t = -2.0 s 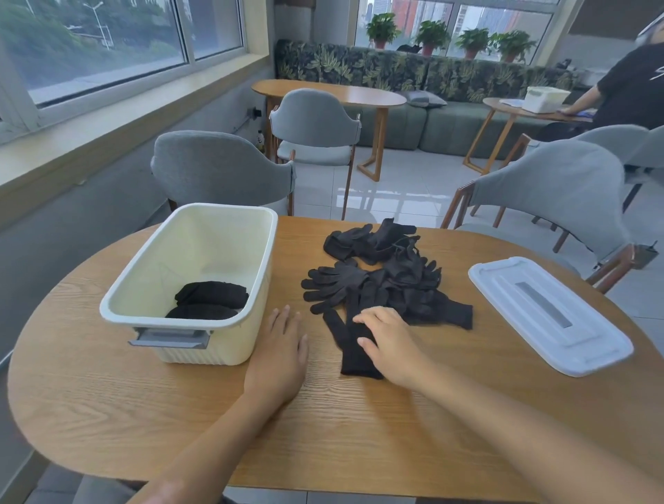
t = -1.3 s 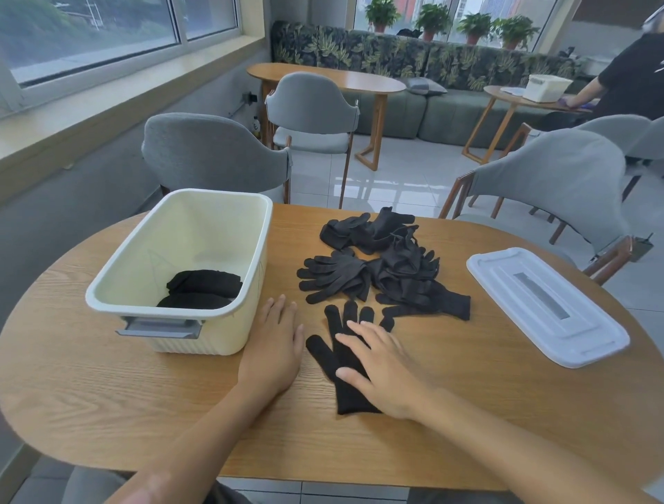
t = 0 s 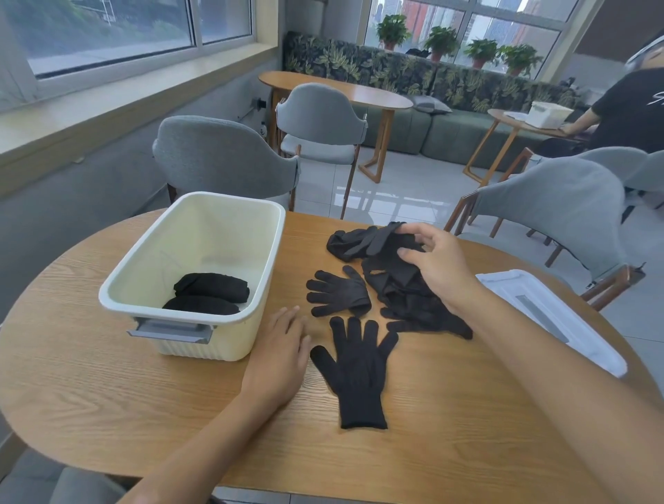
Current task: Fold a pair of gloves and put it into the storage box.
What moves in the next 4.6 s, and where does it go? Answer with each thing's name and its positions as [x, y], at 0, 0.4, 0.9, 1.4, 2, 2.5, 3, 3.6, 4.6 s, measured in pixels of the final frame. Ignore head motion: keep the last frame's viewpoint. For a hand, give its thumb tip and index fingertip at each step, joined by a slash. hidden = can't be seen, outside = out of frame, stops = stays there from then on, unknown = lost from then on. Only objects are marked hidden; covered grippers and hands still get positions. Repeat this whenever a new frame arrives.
black knit glove: [357, 369] [357, 369] [357, 369] [356, 415] [355, 421] [348, 416] stops
black knit glove: [388, 241] [353, 323] [355, 350] [359, 352] [358, 351] [360, 370] stops
left hand: [307, 334]/[305, 313] [304, 335]/[305, 323] [325, 380]/[320, 385] [345, 401]/[336, 382] [344, 404]/[334, 374] [338, 406]/[328, 381] [340, 404]/[328, 376] [338, 405]/[328, 376] [337, 406]/[329, 369]
right hand: [401, 249]/[395, 228] [369, 348]/[371, 328] [365, 403]/[355, 356] [367, 403]/[361, 373] [369, 400]/[360, 381] [363, 412]/[354, 401] [362, 418]/[354, 399] [362, 415]/[354, 402] [360, 406]/[351, 403]

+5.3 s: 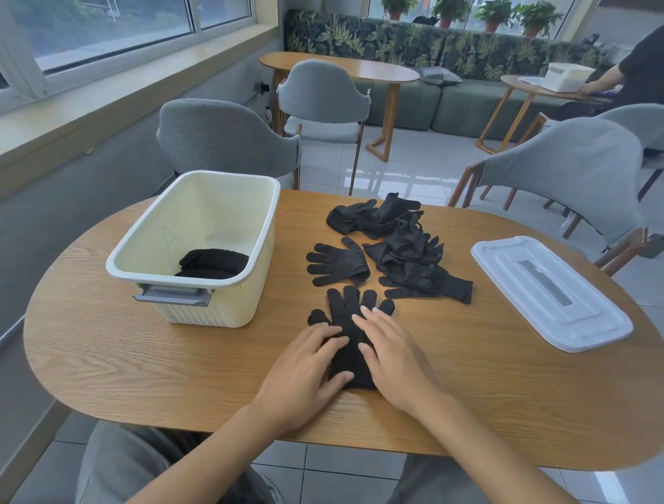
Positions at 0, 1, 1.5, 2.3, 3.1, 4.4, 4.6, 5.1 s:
black knit glove: [351, 345] [353, 341] [356, 340] [354, 330] [353, 325] [354, 317] stops
black knit glove: [351, 335] [350, 331] [356, 332] [354, 324] [353, 320] [354, 314] stops
left hand: [350, 371]/[347, 336] [352, 396]/[348, 355] [355, 389]/[352, 356] [347, 343]/[340, 328] [350, 361]/[352, 335] [342, 336]/[344, 317] [343, 343]/[344, 314] [342, 330]/[344, 309]
right hand: [363, 339]/[354, 311] [364, 336]/[353, 316] [378, 399]/[362, 368] [362, 347]/[367, 334] [371, 375]/[366, 339] [367, 328]/[370, 314] [371, 352]/[366, 320] [368, 334]/[363, 316]

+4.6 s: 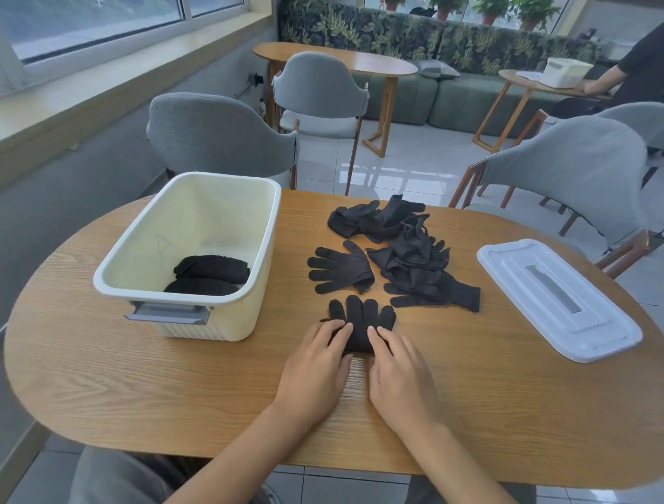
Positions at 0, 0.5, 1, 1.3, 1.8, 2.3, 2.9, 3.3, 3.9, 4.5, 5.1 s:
black knit glove: [359, 328] [358, 327] [358, 329] [358, 324] [359, 321] [355, 323] [355, 325] [339, 282] [227, 208] [227, 238] [233, 252]
black knit glove: [359, 325] [358, 325] [358, 327] [358, 322] [359, 319] [355, 321] [355, 323] [339, 280] [227, 206] [227, 237] [233, 251]
left hand: [349, 357]/[349, 326] [348, 343]/[350, 320] [348, 331]/[349, 319] [350, 319]/[348, 307] [351, 313]/[349, 297] [352, 318]/[354, 299] [352, 320]/[352, 306] [333, 276]/[335, 261] [217, 206]/[219, 191] [216, 235]/[222, 221] [222, 248]/[223, 238]
right hand: [379, 365]/[373, 331] [375, 346]/[370, 328] [364, 347]/[370, 323] [369, 320]/[373, 318] [370, 317]/[380, 303] [373, 328]/[360, 305] [370, 323]/[355, 300] [353, 281]/[336, 262] [246, 204]/[233, 205] [232, 230]/[234, 229] [235, 245]/[238, 238]

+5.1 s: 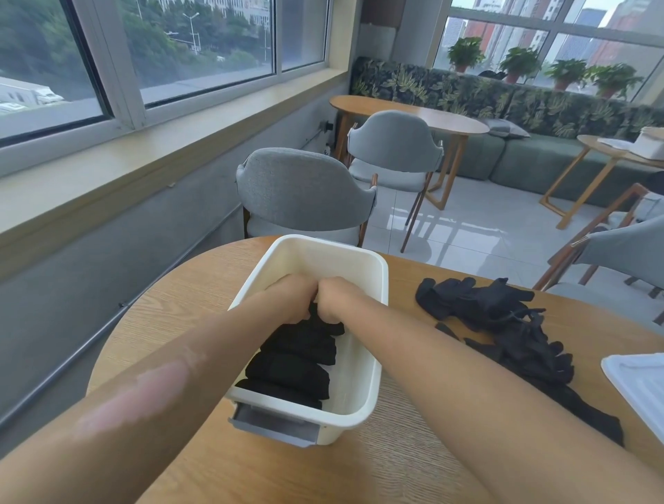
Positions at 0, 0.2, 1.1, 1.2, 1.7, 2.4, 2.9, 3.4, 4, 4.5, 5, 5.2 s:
black knit glove: [444, 362] [444, 362] [444, 362] [444, 362] [444, 362] [441, 362] [441, 366] [461, 371] [460, 434] [451, 435] [470, 449] [470, 449]
left hand: [306, 314]/[306, 301] [304, 314]/[305, 295] [357, 266]/[342, 266] [384, 264]/[368, 262] [476, 352]/[458, 349] [418, 416]/[390, 373] [412, 414]/[390, 371] stops
right hand: [324, 316]/[325, 306] [328, 308]/[326, 296] [402, 252]/[389, 254] [430, 254]/[413, 254] [504, 350]/[488, 349] [475, 385]/[480, 379] [493, 365]/[479, 352] [490, 343]/[501, 332] [534, 444]/[526, 462] [448, 457]/[451, 405] [545, 411]/[528, 407] [610, 411]/[603, 401]

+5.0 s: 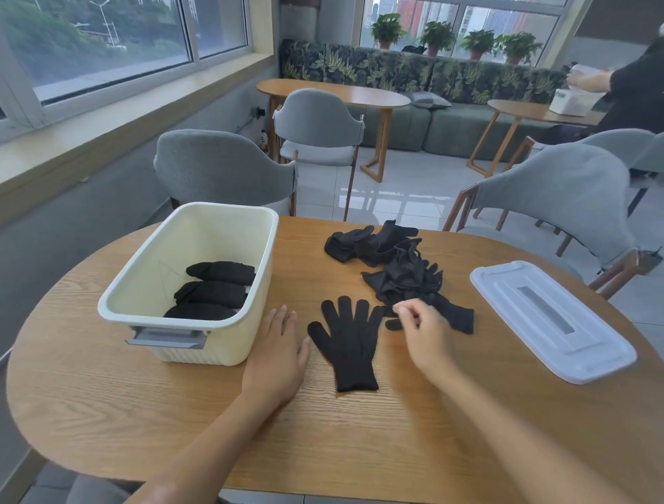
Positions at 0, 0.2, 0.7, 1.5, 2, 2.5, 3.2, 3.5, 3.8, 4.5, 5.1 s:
black knit glove: [445, 313] [445, 313] [440, 314] [420, 234] [374, 329] [372, 302] [345, 333] [345, 333] [345, 334] [344, 336] [348, 339]
left hand: [305, 332]/[291, 306] [305, 332]/[291, 307] [306, 332]/[292, 306] [305, 333]/[291, 307] [308, 341]/[305, 325] [343, 372]/[343, 341] [339, 386]/[327, 359] [337, 387]/[331, 358] [335, 386]/[332, 356] [323, 370]/[322, 351] [342, 387]/[347, 358]
right hand: [403, 307]/[394, 308] [457, 302]/[455, 297] [459, 312]/[468, 315] [423, 237]/[420, 229] [357, 368]/[351, 354] [385, 307]/[380, 300] [355, 380]/[349, 363] [356, 382]/[350, 366] [361, 388]/[352, 370] [351, 395]/[347, 373] [379, 389]/[360, 356]

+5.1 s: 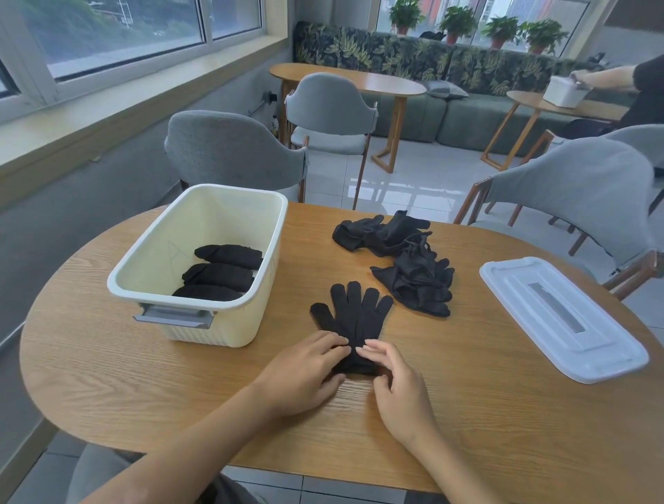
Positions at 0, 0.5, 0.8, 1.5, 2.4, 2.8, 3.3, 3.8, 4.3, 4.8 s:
black knit glove: [354, 333] [352, 328] [346, 332] [344, 326] [344, 329] [344, 326] [342, 321] [343, 319] [342, 319] [340, 330]
black knit glove: [354, 326] [352, 323] [346, 327] [345, 321] [345, 325] [344, 323] [342, 318] [343, 316] [342, 316] [340, 328]
left hand: [346, 374]/[352, 346] [339, 360]/[345, 352] [335, 374]/[340, 351] [334, 345]/[338, 333] [340, 356]/[336, 326] [336, 339]/[336, 320] [337, 316]/[331, 312] [338, 341]/[336, 312] [335, 339]/[335, 308] [325, 345]/[330, 322]
right hand: [382, 378]/[365, 344] [363, 372]/[355, 342] [355, 369]/[351, 353] [352, 343]/[354, 336] [359, 359]/[355, 338] [357, 342]/[358, 327] [354, 316]/[357, 319] [362, 344]/[353, 321] [356, 345]/[348, 317] [353, 342]/[350, 327]

